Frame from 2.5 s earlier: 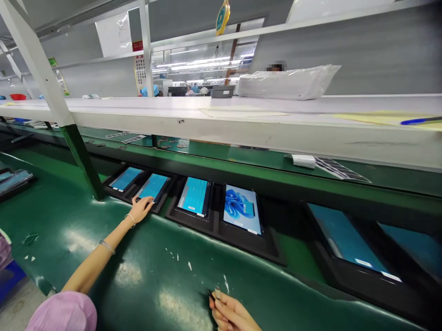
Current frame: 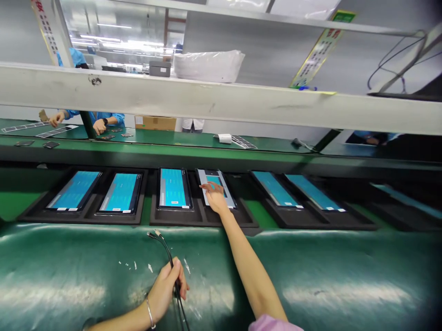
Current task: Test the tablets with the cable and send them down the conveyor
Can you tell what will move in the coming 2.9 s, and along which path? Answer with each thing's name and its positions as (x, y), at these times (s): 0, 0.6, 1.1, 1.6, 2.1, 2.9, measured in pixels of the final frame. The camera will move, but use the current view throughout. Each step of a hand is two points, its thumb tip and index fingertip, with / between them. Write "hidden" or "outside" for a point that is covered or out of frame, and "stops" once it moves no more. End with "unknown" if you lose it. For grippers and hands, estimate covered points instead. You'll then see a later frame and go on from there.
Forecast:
black cable bunch: (173, 268) (173, 270) (179, 287) (190, 300) (189, 289) (194, 296)
left hand: (178, 259)/(181, 279) (179, 260)/(182, 281) (188, 276)/(187, 298) (203, 307)/outside (200, 305)/outside outside
right hand: (201, 192)/(202, 186) (226, 186)/(230, 183) (196, 265)/(186, 265) (192, 273)/(182, 272) (191, 274)/(184, 274) (194, 279)/(193, 290)

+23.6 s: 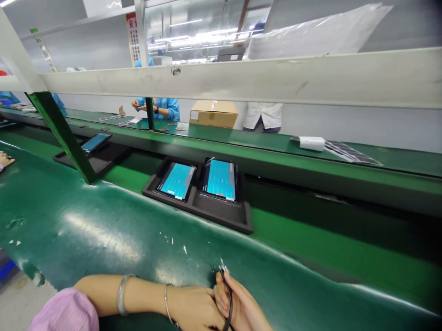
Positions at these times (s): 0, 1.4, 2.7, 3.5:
right hand: (226, 273)/(217, 283) (226, 272)/(216, 282) (226, 272)/(216, 281) (225, 271)/(222, 290)

